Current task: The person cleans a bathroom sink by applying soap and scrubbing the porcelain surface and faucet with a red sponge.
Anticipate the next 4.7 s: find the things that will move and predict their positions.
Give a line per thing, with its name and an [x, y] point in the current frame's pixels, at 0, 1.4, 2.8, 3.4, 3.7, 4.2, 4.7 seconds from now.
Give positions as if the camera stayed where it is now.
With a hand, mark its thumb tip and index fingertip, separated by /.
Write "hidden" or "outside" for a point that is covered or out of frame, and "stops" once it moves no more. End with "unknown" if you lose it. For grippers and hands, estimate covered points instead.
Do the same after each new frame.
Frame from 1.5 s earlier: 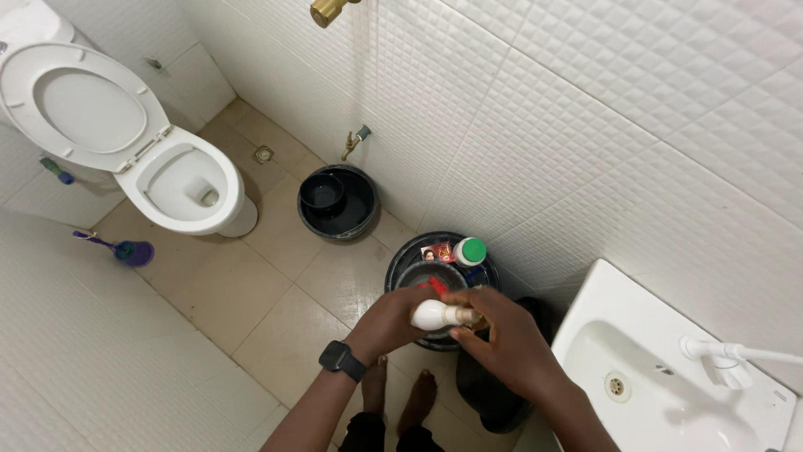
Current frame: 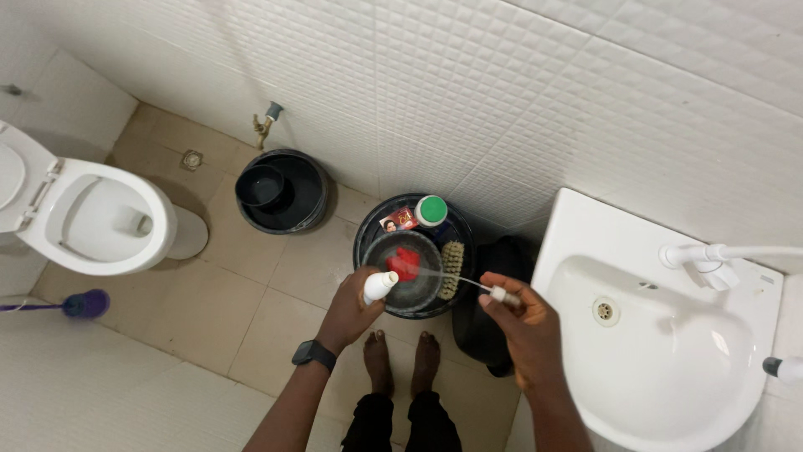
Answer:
white soap bottle with yellow base: [375, 288] [361, 299] [363, 297] [368, 294] [367, 297] [380, 310] [409, 330]
pump cap with dip tube: [503, 296] [482, 302] [481, 303] [478, 304] [471, 310] [450, 320] [433, 336]
left hand: [382, 302]/[380, 278] [362, 312]/[353, 297] [364, 312]/[355, 297] [373, 305]/[371, 283] [372, 308]/[370, 284] [383, 323]/[384, 298] [413, 344]/[414, 316]
right hand: [483, 301]/[486, 277] [467, 299]/[472, 288] [467, 301]/[471, 290] [465, 303]/[473, 286] [457, 311]/[463, 297] [437, 323]/[448, 306] [427, 345]/[426, 325]

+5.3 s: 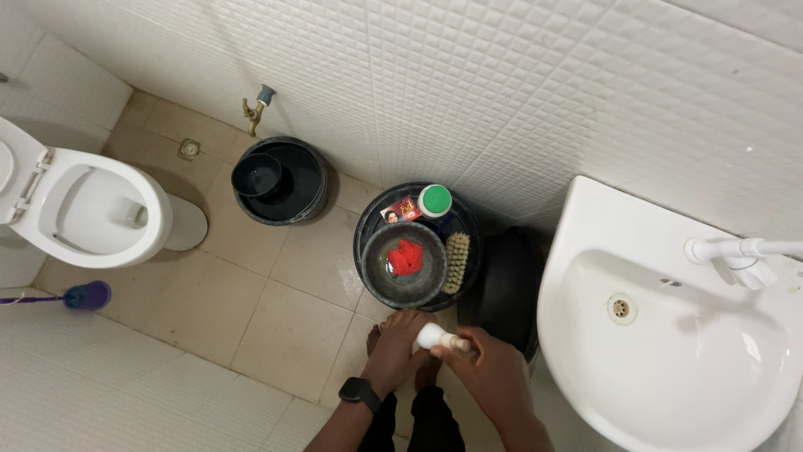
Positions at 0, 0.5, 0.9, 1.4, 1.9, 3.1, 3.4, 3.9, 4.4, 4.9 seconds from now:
white soap bottle with yellow base: [428, 335] [430, 334] [433, 336] [432, 331] [427, 324] [455, 213] [455, 208] [447, 210] [447, 210] [450, 216]
pump cap with dip tube: [457, 343] [458, 342] [461, 345] [459, 336] [452, 322] [464, 204] [465, 199] [462, 204] [460, 209] [461, 210]
left hand: [433, 353]/[434, 324] [431, 349]/[435, 322] [435, 352]/[438, 325] [432, 346]/[438, 316] [434, 339]/[430, 311] [368, 316]/[358, 285] [364, 312]/[354, 282] stops
right hand: [440, 354]/[462, 354] [443, 352]/[460, 342] [436, 353]/[466, 325] [442, 341]/[455, 329] [439, 329]/[449, 320] [460, 206]/[468, 206] [461, 200]/[472, 199] [457, 206]/[466, 202] [453, 212]/[463, 206] [431, 206]/[451, 180]

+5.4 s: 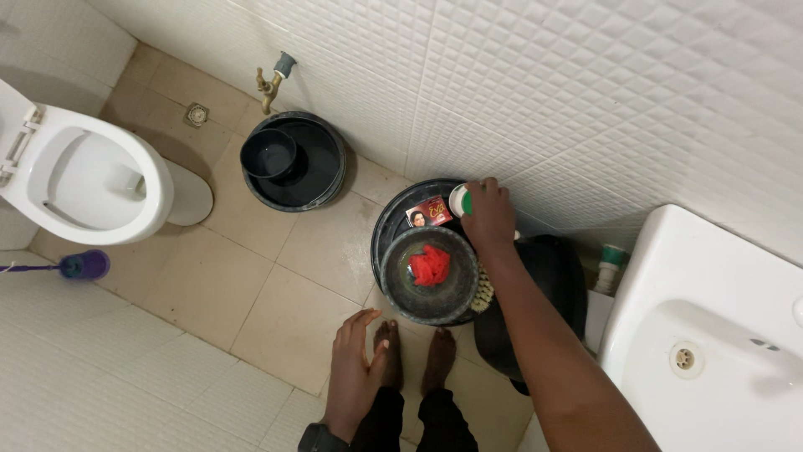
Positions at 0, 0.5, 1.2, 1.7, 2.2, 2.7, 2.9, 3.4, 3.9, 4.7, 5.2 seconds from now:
white powder jar: [459, 201] [431, 316] [416, 347] [409, 346] [391, 320] [390, 318] [391, 317] [390, 317] [394, 318] [401, 321] [418, 332]
green jar lid: [469, 201] [463, 315] [443, 365] [435, 363] [452, 346] [455, 346] stops
left hand: [384, 341]/[376, 309] [452, 361]/[419, 293] [432, 393]/[434, 328] [418, 387]/[423, 330] [397, 352]/[383, 308] [400, 348]/[383, 307] [402, 347]/[384, 304] [401, 351]/[383, 306] [407, 354]/[388, 310] [416, 357]/[401, 307] [439, 371]/[423, 315]
right hand: [469, 216]/[469, 187] [442, 324]/[474, 296] [421, 442]/[429, 358] [440, 401]/[428, 349] [443, 374]/[459, 329] [446, 374]/[467, 329] [447, 376]/[465, 330] [447, 376]/[464, 332] [446, 374]/[465, 328] [445, 374]/[465, 328] [450, 384]/[461, 324]

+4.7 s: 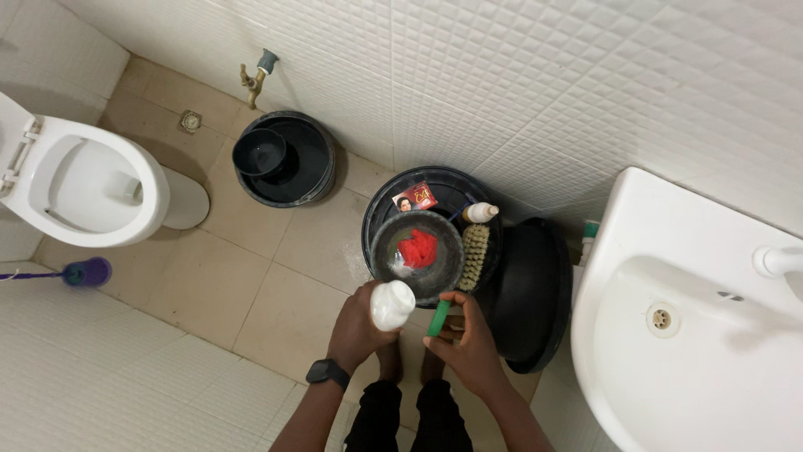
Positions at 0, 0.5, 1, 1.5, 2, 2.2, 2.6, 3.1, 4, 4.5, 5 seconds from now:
white powder jar: [390, 305] [403, 314] [411, 314] [411, 318] [410, 315] [408, 315] [402, 306] [414, 189] [436, 181] [434, 185] [434, 171]
green jar lid: [439, 319] [439, 317] [428, 321] [430, 325] [429, 319] [428, 323] [419, 312] [438, 196] [443, 174] [441, 182] [444, 171]
grey round basin: [417, 256] [417, 256] [417, 256] [417, 256] [417, 256] [417, 256] [417, 256] [417, 256] [417, 256] [416, 259] [332, 252]
red mesh sponge: [418, 249] [418, 249] [418, 249] [418, 249] [418, 249] [418, 249] [418, 249] [418, 249] [418, 249] [412, 247] [326, 240]
left hand: [401, 328]/[384, 283] [421, 336]/[402, 284] [424, 338]/[419, 284] [421, 341]/[420, 288] [414, 336]/[418, 288] [414, 337]/[418, 288] [410, 332]/[412, 276] [393, 293]/[366, 235] [377, 285]/[356, 261] [381, 275]/[375, 265] [303, 283]/[299, 269]
right hand: [426, 338]/[444, 296] [426, 340]/[437, 289] [426, 347]/[415, 307] [404, 347]/[426, 298] [418, 335]/[445, 296] [414, 348]/[418, 301] [407, 334]/[412, 285] [428, 210]/[444, 174] [439, 191]/[454, 161] [430, 189]/[453, 161] [339, 180]/[347, 166]

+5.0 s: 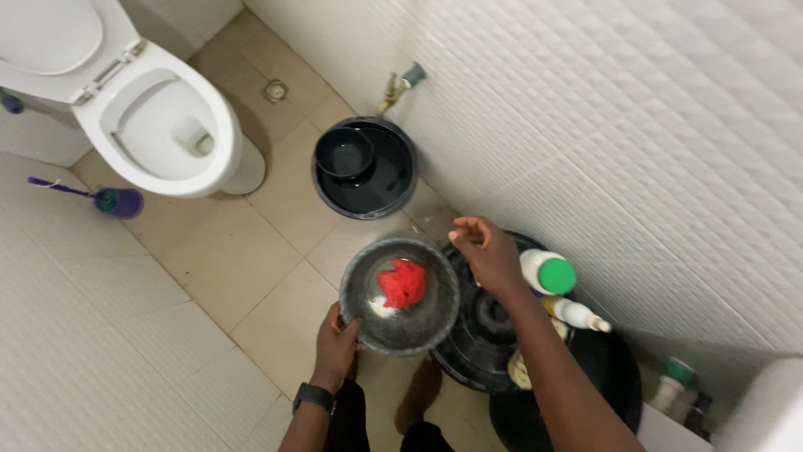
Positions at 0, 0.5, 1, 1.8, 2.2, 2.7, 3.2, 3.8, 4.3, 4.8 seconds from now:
grey round basin: [399, 296] [307, 217] [301, 206] [322, 206] [312, 213] [326, 207] [336, 204] [335, 209] [327, 209] [328, 212]
red mesh sponge: [401, 284] [310, 207] [304, 199] [324, 201] [314, 207] [327, 201] [336, 198] [333, 203] [316, 207] [325, 207]
small black scoop bowl: [344, 152] [344, 152] [364, 142] [370, 173] [384, 174] [390, 164] [387, 158] [360, 155] [332, 177] [390, 154]
left hand: [358, 318]/[356, 299] [277, 247]/[275, 233] [272, 233]/[271, 222] [292, 231]/[291, 221] [283, 238]/[279, 228] [303, 236]/[300, 221] [310, 236]/[305, 223] [307, 238]/[309, 230] [304, 237]/[304, 226] [301, 235]/[300, 228]
right hand: [452, 235]/[459, 220] [365, 172]/[369, 177] [374, 162]/[379, 169] [383, 195]/[390, 194] [409, 190]/[417, 188] [422, 186]/[429, 183] [417, 182]/[424, 177] [388, 183]/[395, 180] [368, 199]/[365, 197] [406, 171]/[416, 176]

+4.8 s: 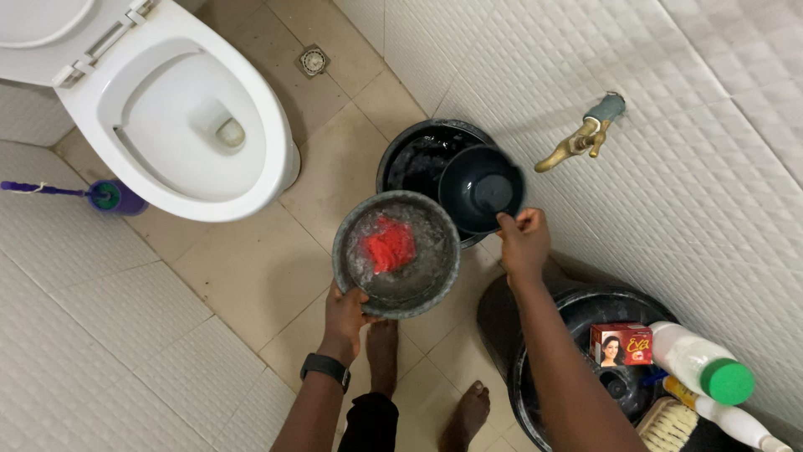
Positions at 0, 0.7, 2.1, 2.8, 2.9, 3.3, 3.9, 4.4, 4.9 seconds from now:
grey round basin: [397, 255] [368, 256] [376, 270] [439, 365] [473, 410] outside outside outside outside
red mesh sponge: [389, 245] [361, 248] [363, 263] [422, 348] [456, 392] outside outside outside outside
small black scoop bowl: [482, 190] [463, 198] [460, 198] [458, 237] stops
left hand: [363, 283]/[355, 267] [334, 295]/[333, 273] [344, 311]/[343, 291] [378, 394]/[379, 355] [404, 435]/[401, 385] outside outside outside outside
right hand: [501, 214]/[516, 222] [491, 220]/[496, 220] [476, 224]/[479, 226] [549, 333]/[514, 331] [596, 382]/[560, 381] outside outside outside outside

